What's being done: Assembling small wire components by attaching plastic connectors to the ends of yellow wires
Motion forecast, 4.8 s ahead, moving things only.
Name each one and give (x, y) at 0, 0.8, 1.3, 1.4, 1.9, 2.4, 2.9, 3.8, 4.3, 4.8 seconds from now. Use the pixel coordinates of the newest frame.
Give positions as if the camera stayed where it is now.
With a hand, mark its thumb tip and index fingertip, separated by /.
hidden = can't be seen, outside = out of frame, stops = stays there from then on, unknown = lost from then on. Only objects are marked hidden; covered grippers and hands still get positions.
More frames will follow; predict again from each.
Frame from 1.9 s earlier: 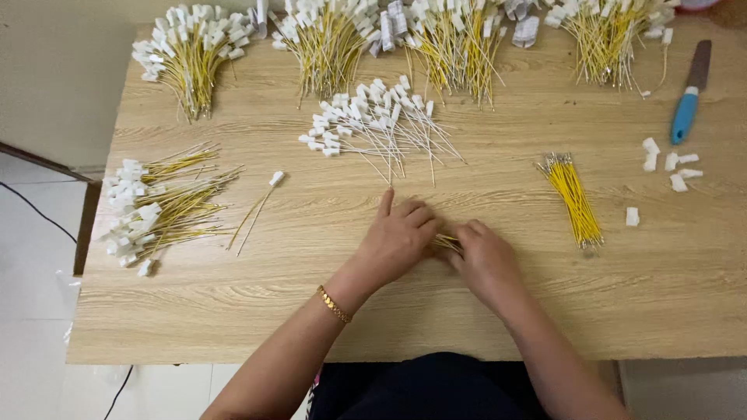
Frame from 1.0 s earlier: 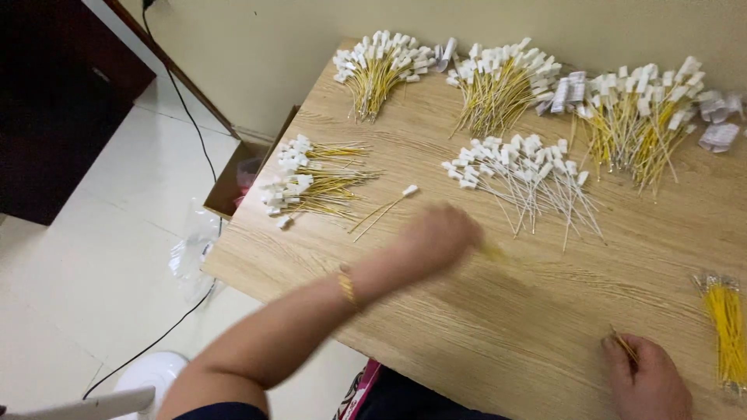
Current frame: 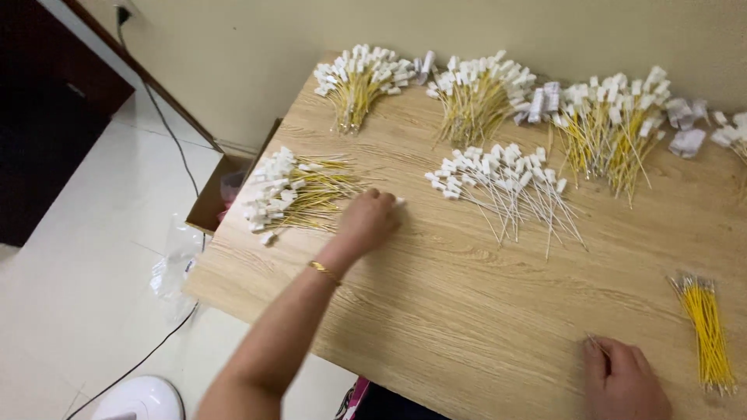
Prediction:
bunch of white wires with connectors: (490, 178) (490, 178) (494, 170) (498, 173) (438, 236) (453, 248) stops
few loose yellow wires: (593, 343) (615, 346) (599, 345) (601, 347) (603, 347) (599, 349) (631, 348) (638, 353) (657, 356) (663, 370)
white wire with connector: hidden hidden hidden hidden (494, 183) (487, 185) (492, 193) (601, 329) (607, 333) (614, 339)
left hand: (397, 215)/(391, 206) (318, 190)/(283, 168) (493, 236)/(553, 194) (515, 233)/(546, 203) (500, 269)/(514, 252) (464, 174)/(493, 163) (479, 171)/(469, 178) (611, 333)/(614, 330) (609, 328)/(619, 324) (604, 317)/(613, 302)
right hand: (591, 347)/(596, 339) (611, 351)/(619, 345) (599, 351)/(599, 345) (598, 353)/(602, 347) (599, 352)/(602, 347) (597, 355)/(599, 347) (626, 354)/(626, 353) (628, 352)/(623, 344) (629, 346)/(627, 343) (648, 356)/(640, 361)

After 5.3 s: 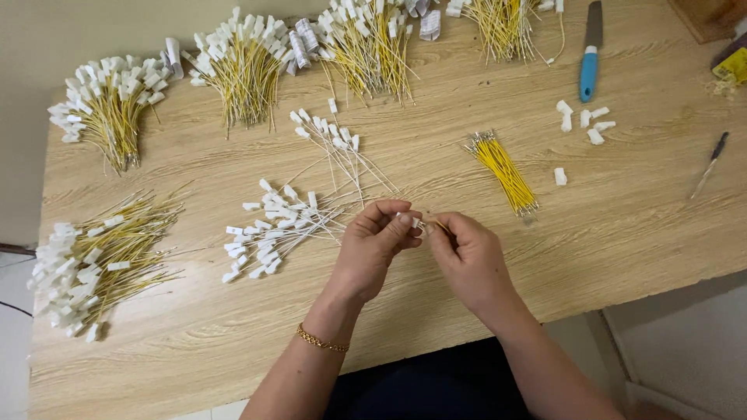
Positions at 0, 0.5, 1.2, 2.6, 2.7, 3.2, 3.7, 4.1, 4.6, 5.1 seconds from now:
few loose yellow wires: (441, 228) (439, 227) (442, 193) (436, 170) (436, 173) (411, 172) (406, 181) (406, 178) (407, 177) (416, 174)
white wire with connector: (423, 228) (422, 228) (429, 198) hidden hidden hidden hidden hidden hidden hidden
white wire with connector: hidden hidden hidden (356, 159) (362, 174) (398, 192) (400, 183) (401, 183) (403, 182) (409, 179)
left hand: (407, 216)/(408, 207) (406, 214)/(410, 208) (391, 152)/(392, 144) (374, 146)/(371, 131) (361, 141)/(367, 126) (371, 165)/(376, 151) (375, 168)/(375, 147) (378, 170)/(378, 149) (385, 166)/(385, 146) (393, 163)/(392, 151)
right hand: (428, 224)/(422, 228) (431, 225)/(431, 226) (433, 193)/(437, 195) (429, 172)/(425, 174) (432, 172)/(428, 176) (418, 173)/(413, 181) (416, 175)/(413, 188) (419, 174)/(418, 185) (414, 174)/(412, 182) (422, 174)/(422, 180)

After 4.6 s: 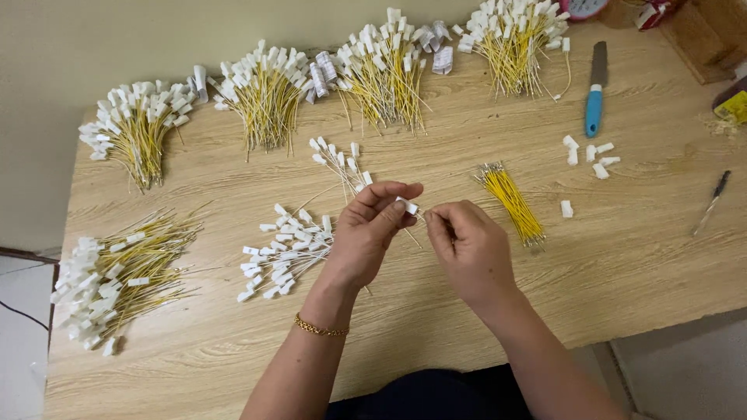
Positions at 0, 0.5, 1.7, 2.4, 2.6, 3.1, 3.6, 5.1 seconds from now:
white wire with connector: (419, 217) (424, 213) (460, 239) (465, 267) (465, 267) hidden hidden hidden
small bunch of yellow wires: hidden hidden (508, 194) (540, 157) (536, 160) (575, 128) (446, 192) (438, 186)
white wire with connector: hidden hidden hidden hidden hidden hidden (370, 196) (416, 194)
left hand: (403, 203)/(404, 184) (410, 200)/(409, 187) (457, 213)/(465, 198) (500, 210)/(512, 195) (501, 206)/(515, 188) (474, 193)/(505, 166) (375, 186)/(367, 180) (395, 169)/(390, 160)
right hand: (432, 214)/(429, 221) (438, 213)/(439, 219) (503, 186)/(513, 191) (542, 164)/(543, 162) (535, 167)/(534, 166) (552, 126)/(557, 149) (428, 198)/(428, 199) (429, 195)/(430, 210)

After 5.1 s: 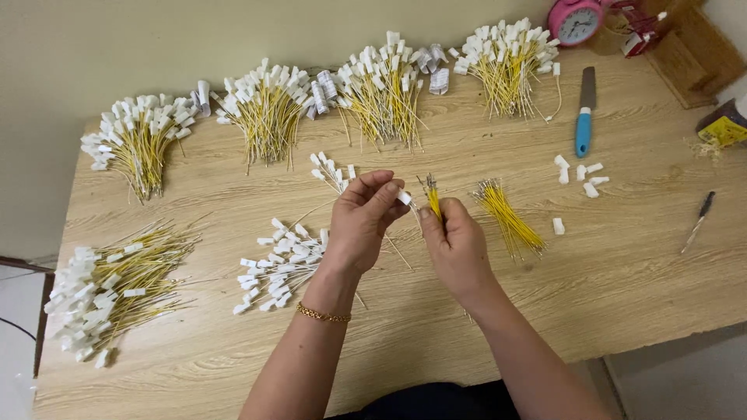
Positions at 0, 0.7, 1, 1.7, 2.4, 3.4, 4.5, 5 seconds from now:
small bunch of yellow wires: (435, 203) (436, 205) (439, 210) (434, 210) (492, 184) (434, 202) (448, 214) (441, 217)
white wire with connector: (413, 210) (416, 211) (417, 213) (420, 214) (453, 246) hidden hidden hidden
left hand: (393, 186)/(389, 176) (399, 189)/(395, 182) (400, 190)/(393, 184) (405, 194)/(399, 189) (420, 203)/(417, 187) (409, 192)/(413, 184) (404, 187)/(406, 190) (411, 190)/(408, 204)
right hand: (426, 212)/(427, 226) (422, 212)/(424, 223) (426, 214)/(433, 221) (422, 213)/(428, 224) (483, 185)/(481, 198) (428, 207)/(425, 213) (432, 217)/(439, 223) (429, 217)/(439, 221)

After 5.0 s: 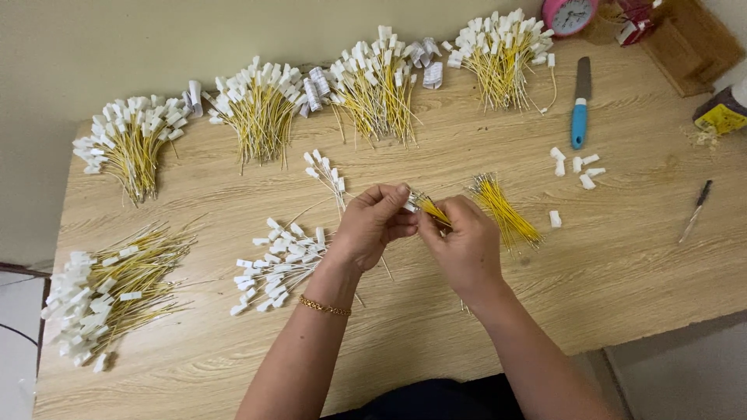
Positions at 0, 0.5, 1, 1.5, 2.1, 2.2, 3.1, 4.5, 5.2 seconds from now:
small bunch of yellow wires: (434, 211) (439, 212) (440, 214) (484, 196) (449, 216) (444, 216) (434, 216) (438, 222) (444, 222)
white wire with connector: hidden hidden hidden hidden (330, 205) (334, 205) (346, 228) (416, 223) (434, 219)
left hand: (404, 185)/(402, 199) (415, 187)/(409, 200) (433, 200)/(424, 203) (441, 213)/(423, 203) (332, 182)/(327, 180) (344, 187)/(335, 187) (351, 216)/(351, 201) (403, 196)/(405, 194) (421, 197)/(418, 197)
right hand: (423, 212)/(432, 216) (426, 221)/(429, 225) (437, 220)/(442, 218) (479, 205)/(470, 209) (434, 217)/(427, 220) (432, 215)/(422, 220) (414, 222)/(418, 222) (424, 225)/(434, 230) (433, 221)/(440, 225)

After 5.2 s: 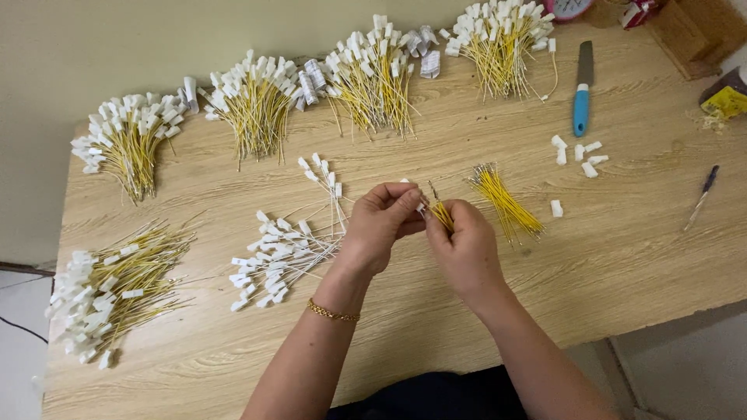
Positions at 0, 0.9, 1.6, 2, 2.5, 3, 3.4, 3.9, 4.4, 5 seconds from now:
small bunch of yellow wires: (442, 215) (444, 218) (458, 206) (464, 204) (456, 200) (450, 206) (449, 211) (438, 217) (439, 212) (439, 219)
white wire with connector: hidden hidden (329, 196) (332, 197) (344, 194) (400, 216) (415, 209) (415, 215) (421, 216) (427, 213)
left hand: (418, 190)/(415, 189) (426, 200)/(424, 199) (336, 191)/(336, 185) (336, 196)/(334, 189) (354, 184)/(348, 169) (398, 190)/(392, 171) (401, 187)/(401, 181) (406, 184)/(405, 191) (414, 189)/(408, 197) (428, 201)/(419, 205)
right hand: (431, 214)/(438, 218) (431, 220)/(440, 223) (443, 212)/(448, 216) (451, 202)/(455, 208) (439, 205)/(436, 204) (428, 206)/(427, 206) (427, 214)/(430, 213) (432, 216)/(433, 215) (429, 219)/(430, 225) (434, 222)/(439, 218)

